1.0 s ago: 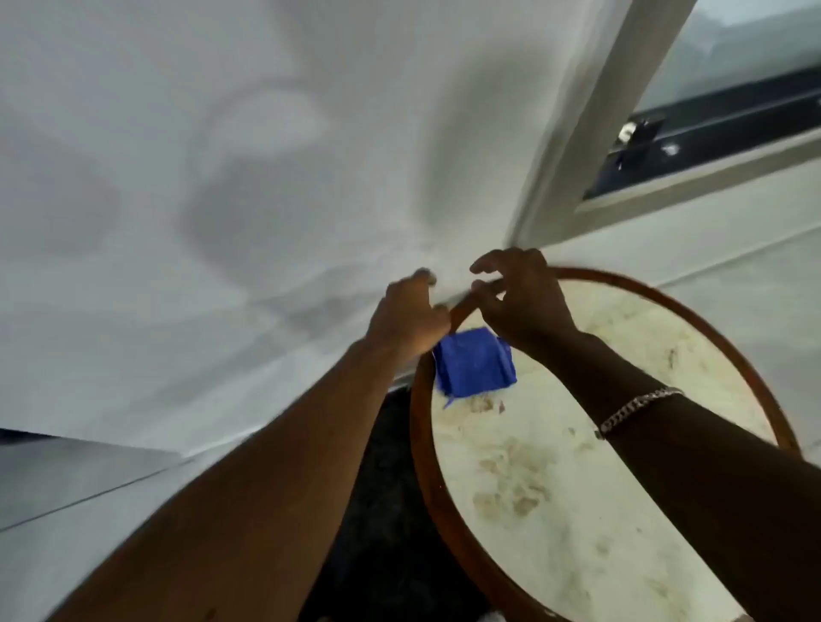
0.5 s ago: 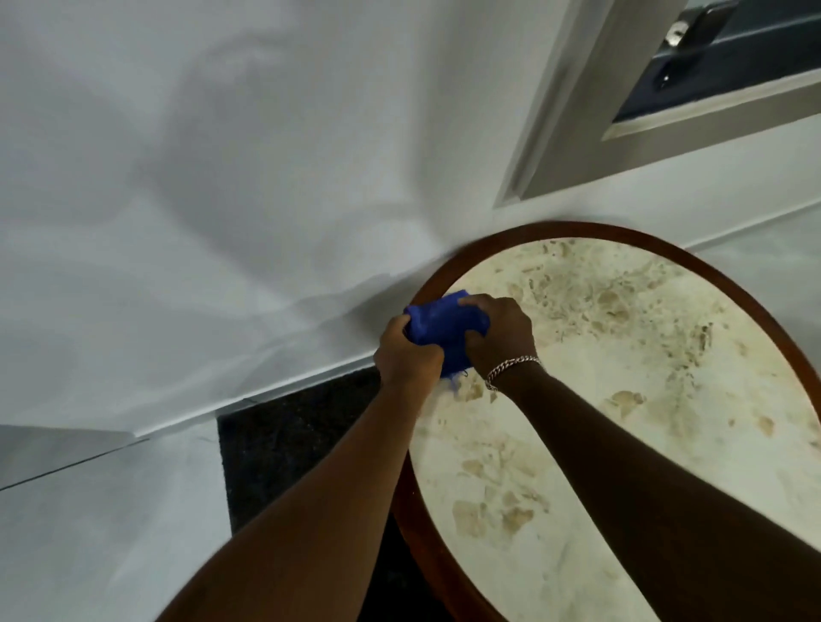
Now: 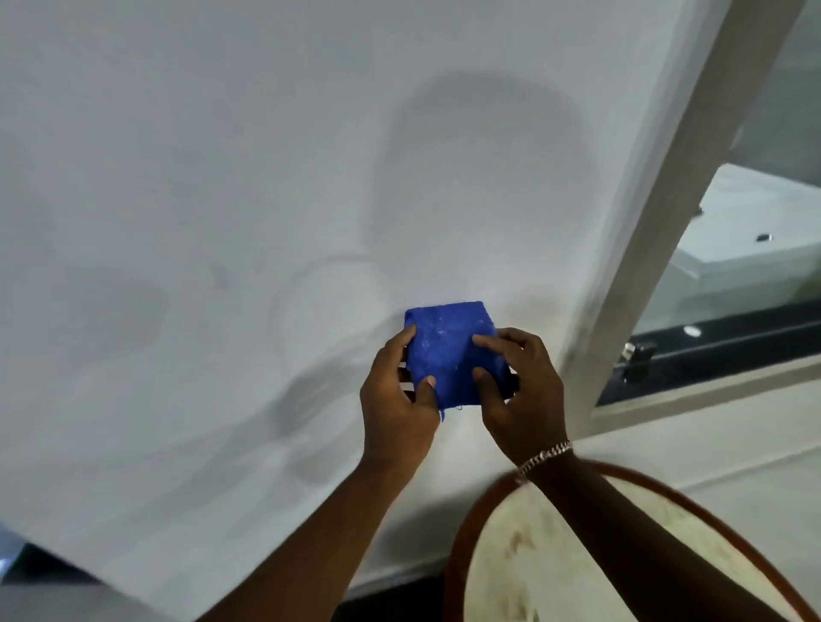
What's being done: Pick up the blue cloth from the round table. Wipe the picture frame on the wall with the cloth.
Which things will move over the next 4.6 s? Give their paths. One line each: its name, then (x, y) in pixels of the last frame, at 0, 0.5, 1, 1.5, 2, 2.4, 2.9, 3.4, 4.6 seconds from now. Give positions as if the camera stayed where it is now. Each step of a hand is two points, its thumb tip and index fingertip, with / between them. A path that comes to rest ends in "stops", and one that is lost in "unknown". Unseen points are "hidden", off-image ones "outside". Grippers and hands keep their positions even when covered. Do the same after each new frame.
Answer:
blue cloth: (453, 353) outside outside outside outside outside hidden hidden hidden
left hand: (430, 380)/(413, 330) outside outside unknown
right hand: (483, 373)/(481, 341) outside outside outside outside outside outside outside outside

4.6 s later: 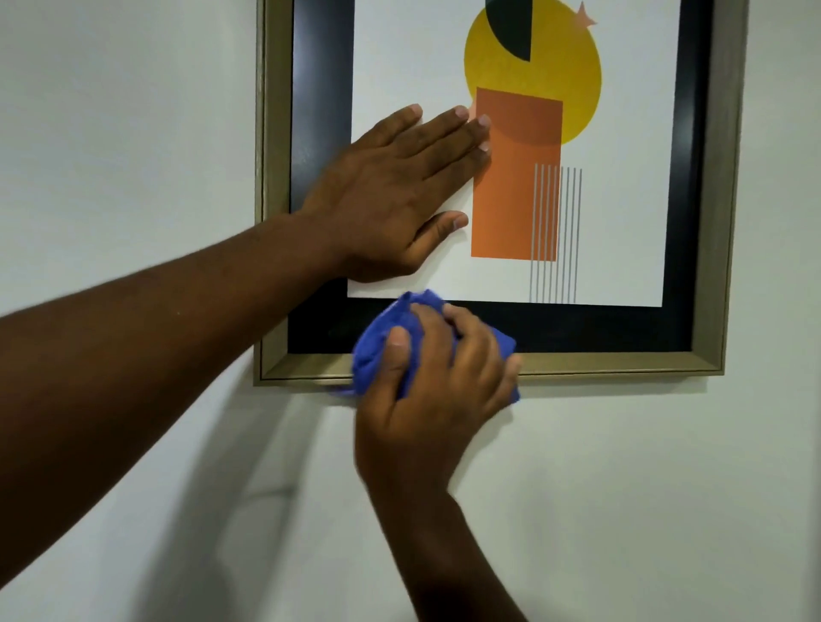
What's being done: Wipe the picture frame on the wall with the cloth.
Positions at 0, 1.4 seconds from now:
blue cloth: (426, 349) (367, 394)
left hand: (462, 211)/(486, 135) (401, 211)/(419, 174)
right hand: (408, 332)/(422, 309) (345, 380)/(334, 354)

